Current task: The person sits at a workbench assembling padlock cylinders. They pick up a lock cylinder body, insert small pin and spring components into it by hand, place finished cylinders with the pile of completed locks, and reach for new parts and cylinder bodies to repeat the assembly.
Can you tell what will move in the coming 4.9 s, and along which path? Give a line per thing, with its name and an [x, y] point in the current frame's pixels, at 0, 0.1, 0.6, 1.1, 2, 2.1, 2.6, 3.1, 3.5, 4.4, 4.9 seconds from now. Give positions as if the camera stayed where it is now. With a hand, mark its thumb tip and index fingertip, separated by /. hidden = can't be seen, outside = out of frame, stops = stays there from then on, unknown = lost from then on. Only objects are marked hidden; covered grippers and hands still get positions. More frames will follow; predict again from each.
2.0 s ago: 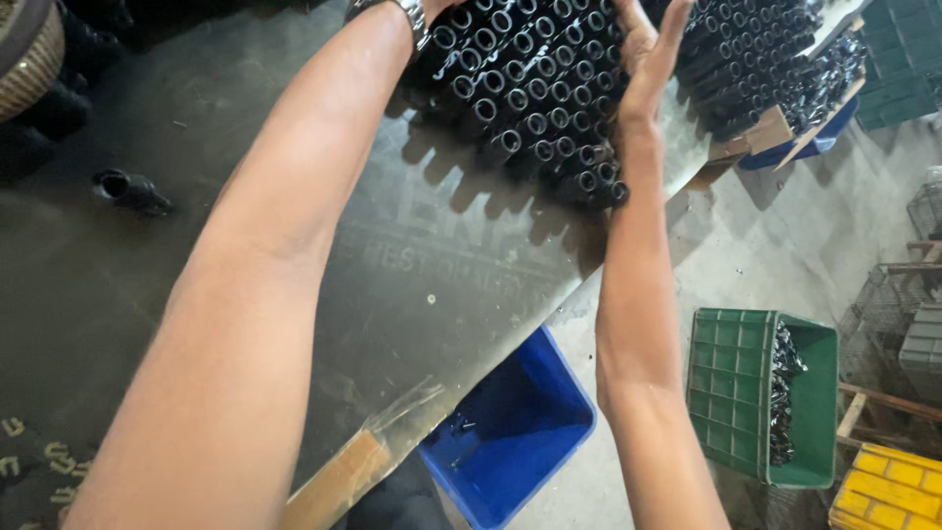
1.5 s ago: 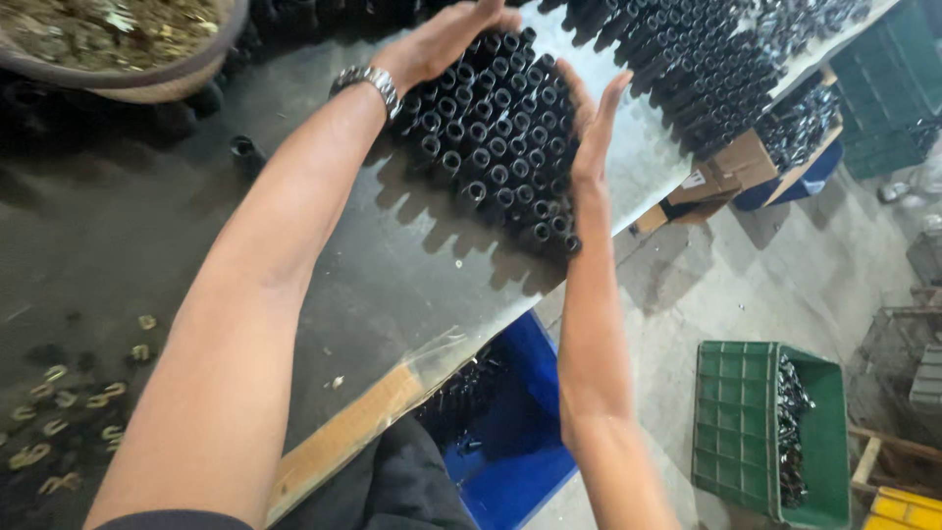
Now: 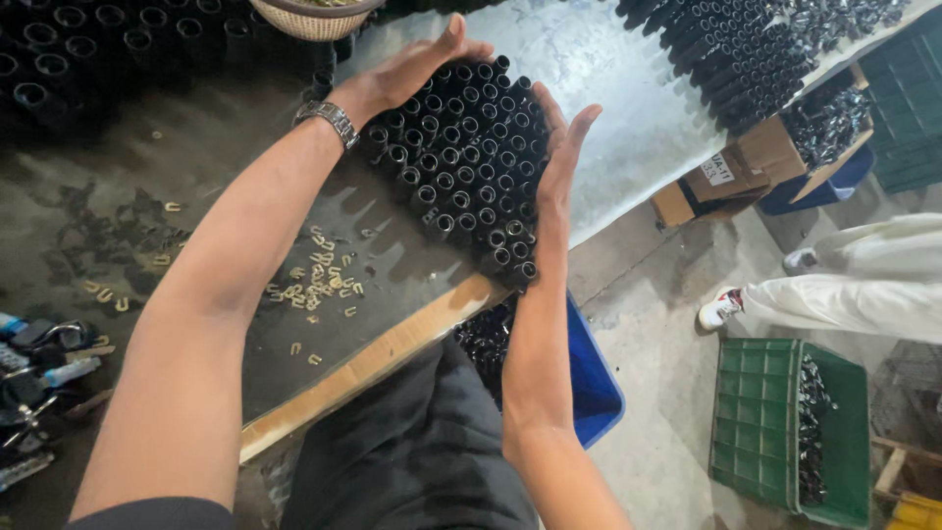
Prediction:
left hand: [464, 22]/[497, 49] [456, 27]/[488, 52] [441, 16]/[481, 43] [468, 40]/[495, 38] [494, 234]/[506, 220] [493, 230]/[502, 222] [485, 232]/[529, 219] [445, 253]/[465, 242] [454, 240]/[460, 238] [424, 313]/[436, 283] [326, 366]/[332, 340]
right hand: [601, 112]/[534, 87] [596, 112]/[529, 86] [591, 110]/[522, 80] [594, 113]/[519, 78] [601, 119]/[526, 67] [600, 119]/[525, 68] [596, 129]/[525, 80] [587, 124]/[520, 81] [593, 127]/[521, 78] [603, 257]/[561, 181] [594, 249]/[568, 180]

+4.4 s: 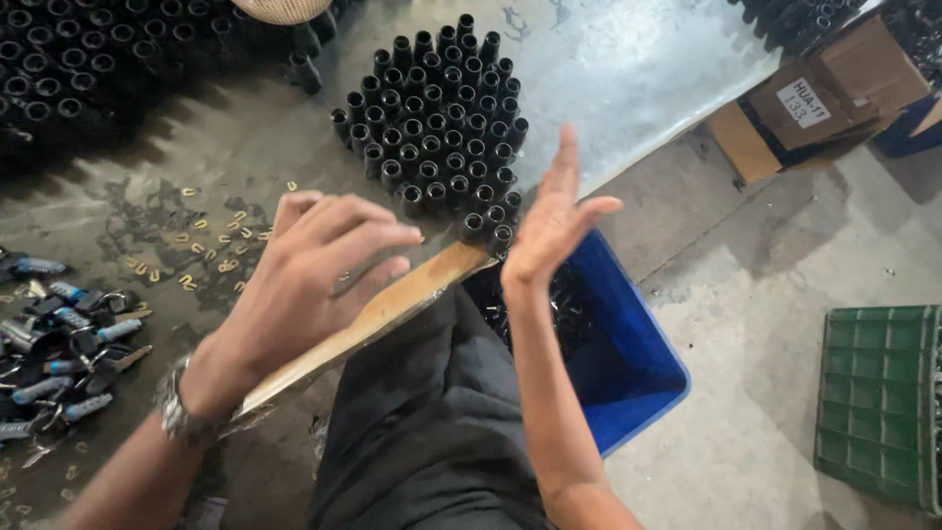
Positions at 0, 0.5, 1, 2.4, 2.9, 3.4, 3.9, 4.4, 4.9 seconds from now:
single black tube: [19, 336] [19, 336] [19, 336] [125, 302] [71, 324] outside hidden hidden hidden
left hand: [403, 273]/[411, 242] [318, 325]/[316, 300] [351, 340]/[329, 297] [363, 344]/[348, 317] [180, 455]/[142, 438] outside outside [230, 376]/[204, 359] [207, 345]/[185, 335]
right hand: [618, 210]/[574, 135] [604, 201]/[581, 133] [495, 352]/[498, 333] [153, 257]/[86, 281] [119, 337]/[74, 309] [281, 442]/[256, 406] [388, 433]/[374, 422] [379, 434]/[364, 417] [391, 429]/[379, 414]

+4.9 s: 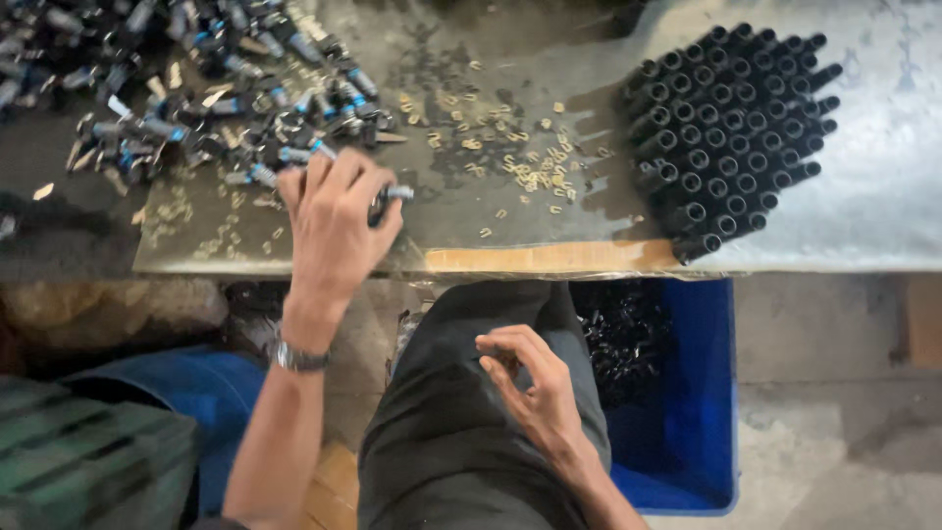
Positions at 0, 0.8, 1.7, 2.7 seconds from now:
lock cylinder with keys: [386, 199] [484, 343] [526, 361] [522, 368]
left hand: [395, 199]/[390, 181] [475, 313]/[471, 281] [495, 347]/[497, 330] [504, 352]/[504, 340]
right hand: [483, 361]/[484, 342] [498, 348]/[478, 327] [541, 358]/[526, 342] [531, 371]/[526, 371]

